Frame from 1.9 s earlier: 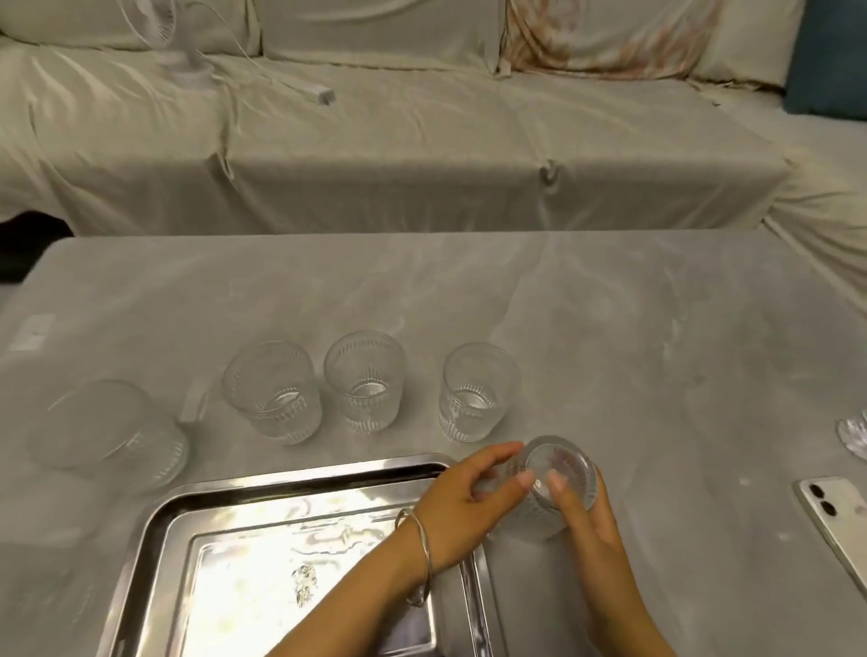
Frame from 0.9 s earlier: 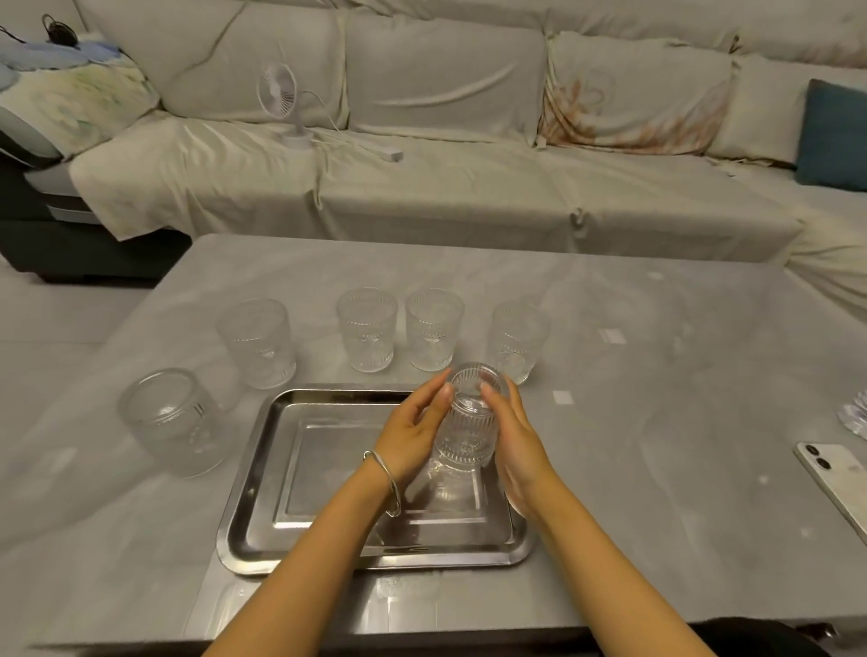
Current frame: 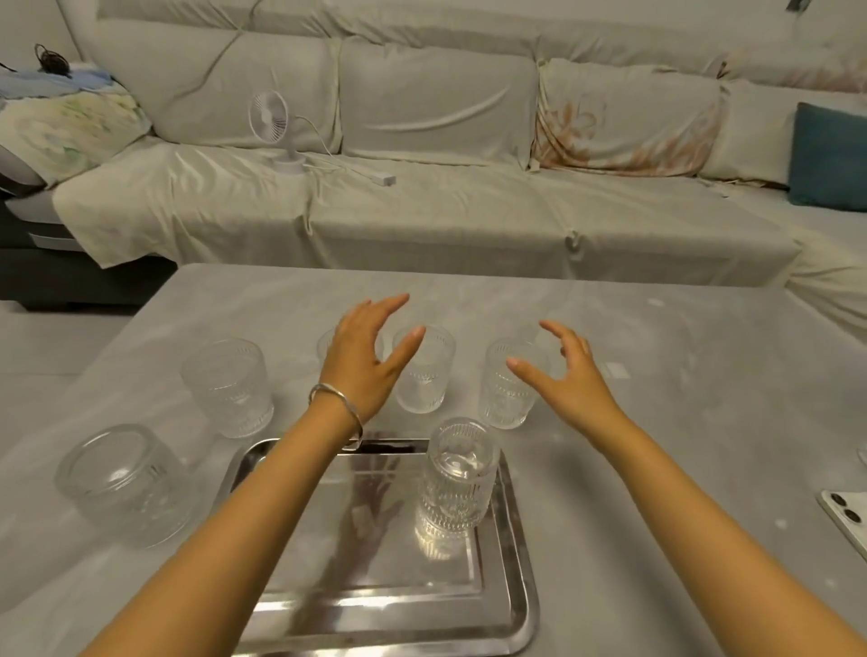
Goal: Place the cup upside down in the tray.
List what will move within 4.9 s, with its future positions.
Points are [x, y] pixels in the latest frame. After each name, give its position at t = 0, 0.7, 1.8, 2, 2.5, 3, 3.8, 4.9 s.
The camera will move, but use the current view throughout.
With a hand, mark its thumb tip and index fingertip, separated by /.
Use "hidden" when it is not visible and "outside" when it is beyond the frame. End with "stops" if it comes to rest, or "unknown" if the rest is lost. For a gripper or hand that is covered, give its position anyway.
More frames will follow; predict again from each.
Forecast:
clear ribbed glass cup: [512, 383] [505, 338] [324, 445] [355, 467] [369, 470] stops
clear ribbed glass cup: [423, 368] [423, 368] [423, 368] [423, 368] [423, 368] [423, 368] [429, 354] [237, 453]
left hand: [424, 330]/[406, 297] [433, 331]/[419, 307] [339, 448]/[315, 395] [375, 470]/[350, 414] [394, 472]/[368, 417] [365, 395]/[344, 354] [343, 349]/[318, 322] [258, 446]/[229, 379]
right hand: [509, 360]/[536, 319] [519, 312]/[535, 297] [433, 439]/[442, 398] [443, 449]/[453, 407] [443, 448]/[451, 406] [445, 396]/[460, 355] [412, 346]/[445, 298] [363, 455]/[357, 425]

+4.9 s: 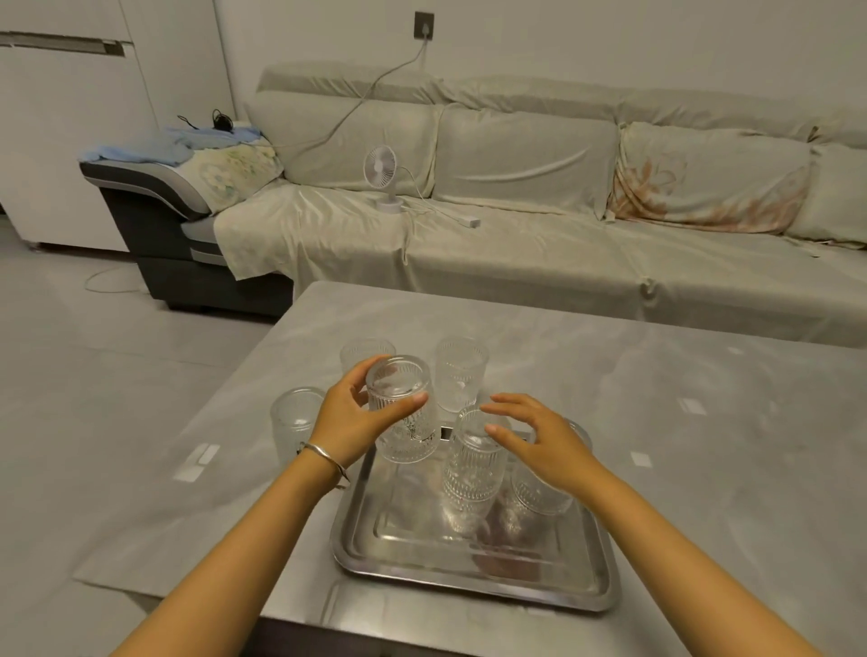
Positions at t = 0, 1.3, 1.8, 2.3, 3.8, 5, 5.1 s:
clear ribbed glass cup: [402, 408] [408, 441] stops
clear ribbed glass cup: [301, 424] [301, 424] [301, 424] [302, 434] [391, 502] stops
left hand: [428, 399]/[397, 357] [427, 425]/[403, 375] [303, 401]/[278, 364] [319, 431]/[289, 393] [407, 515]/[390, 449] [382, 366]/[353, 330] [373, 348]/[343, 321]
right hand: [484, 427]/[476, 407] [480, 435]/[475, 406] [410, 418]/[409, 392] [402, 422]/[398, 402] [447, 418]/[438, 409] [398, 348]/[390, 353] [398, 340]/[392, 344]

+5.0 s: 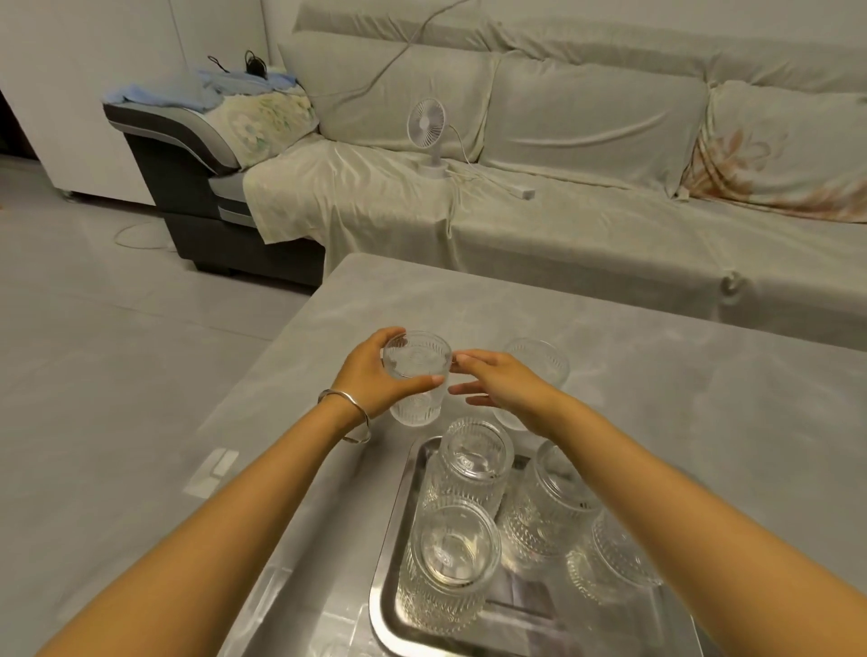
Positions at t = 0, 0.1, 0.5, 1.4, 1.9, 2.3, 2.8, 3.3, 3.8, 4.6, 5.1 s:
clear ribbed glass cup: [416, 378] [414, 358] [517, 351] [591, 584] [565, 589] stops
clear ribbed glass cup: [530, 381] [530, 381] [530, 381] [530, 381] [530, 381] [530, 381] [530, 381] [537, 377] [687, 335] [846, 655] outside
left hand: [437, 374]/[400, 324] [429, 353]/[390, 313] [489, 357]/[454, 288] [500, 523]/[443, 436] [497, 518]/[439, 436] [481, 469]/[434, 404] [542, 369]/[513, 316] [561, 365]/[528, 324] [679, 342]/[640, 299] [741, 586]/[708, 501] [654, 597]/[621, 503]
right hand: [458, 354]/[444, 355] [460, 345]/[449, 345] [564, 337]/[526, 339] [584, 635]/[602, 499] [546, 628]/[568, 508] [575, 595]/[574, 495] [585, 366]/[569, 379] [577, 359]/[553, 376] [734, 337]/[663, 337] outside/[841, 561] outside/[748, 587]

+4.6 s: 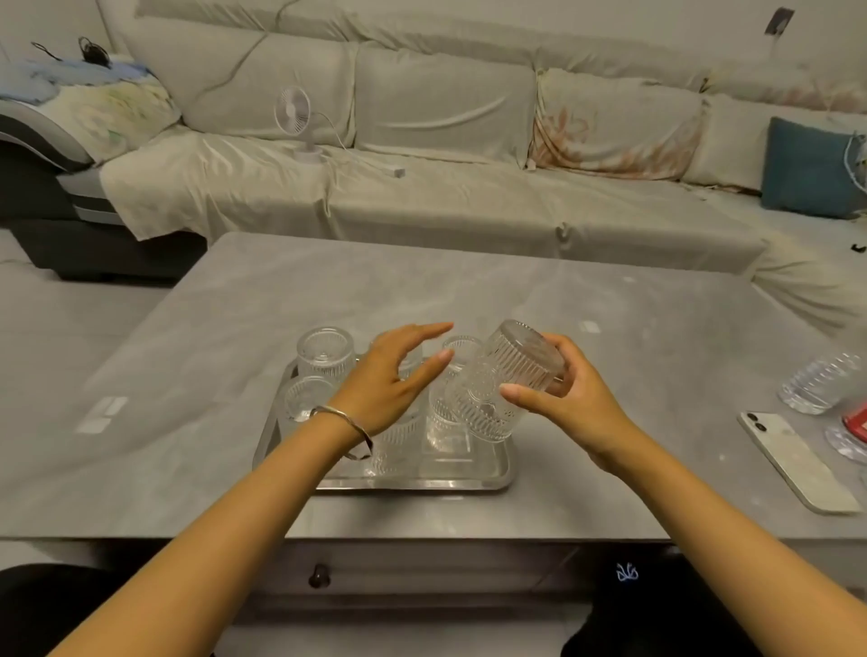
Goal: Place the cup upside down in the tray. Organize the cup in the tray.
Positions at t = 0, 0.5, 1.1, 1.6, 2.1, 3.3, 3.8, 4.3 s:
clear ribbed glass cup: [458, 378] [458, 378] [458, 378] [458, 378] [458, 378] [451, 364] stops
clear ribbed glass cup: [503, 379] [479, 423] [467, 429] [464, 429] [464, 427] [457, 420] stops
left hand: [451, 358]/[451, 329] [430, 395]/[423, 356] [429, 394]/[419, 351] [420, 402]/[389, 327] [336, 445]/[281, 339] [349, 450]/[316, 351] [387, 446]/[382, 343] [391, 444]/[387, 347]
right hand: [504, 396]/[517, 344] [467, 446]/[492, 383] [454, 449]/[478, 386] [451, 451]/[480, 378] [445, 464]/[488, 360] [433, 460]/[474, 356] [422, 441]/[408, 351] [422, 444]/[404, 360]

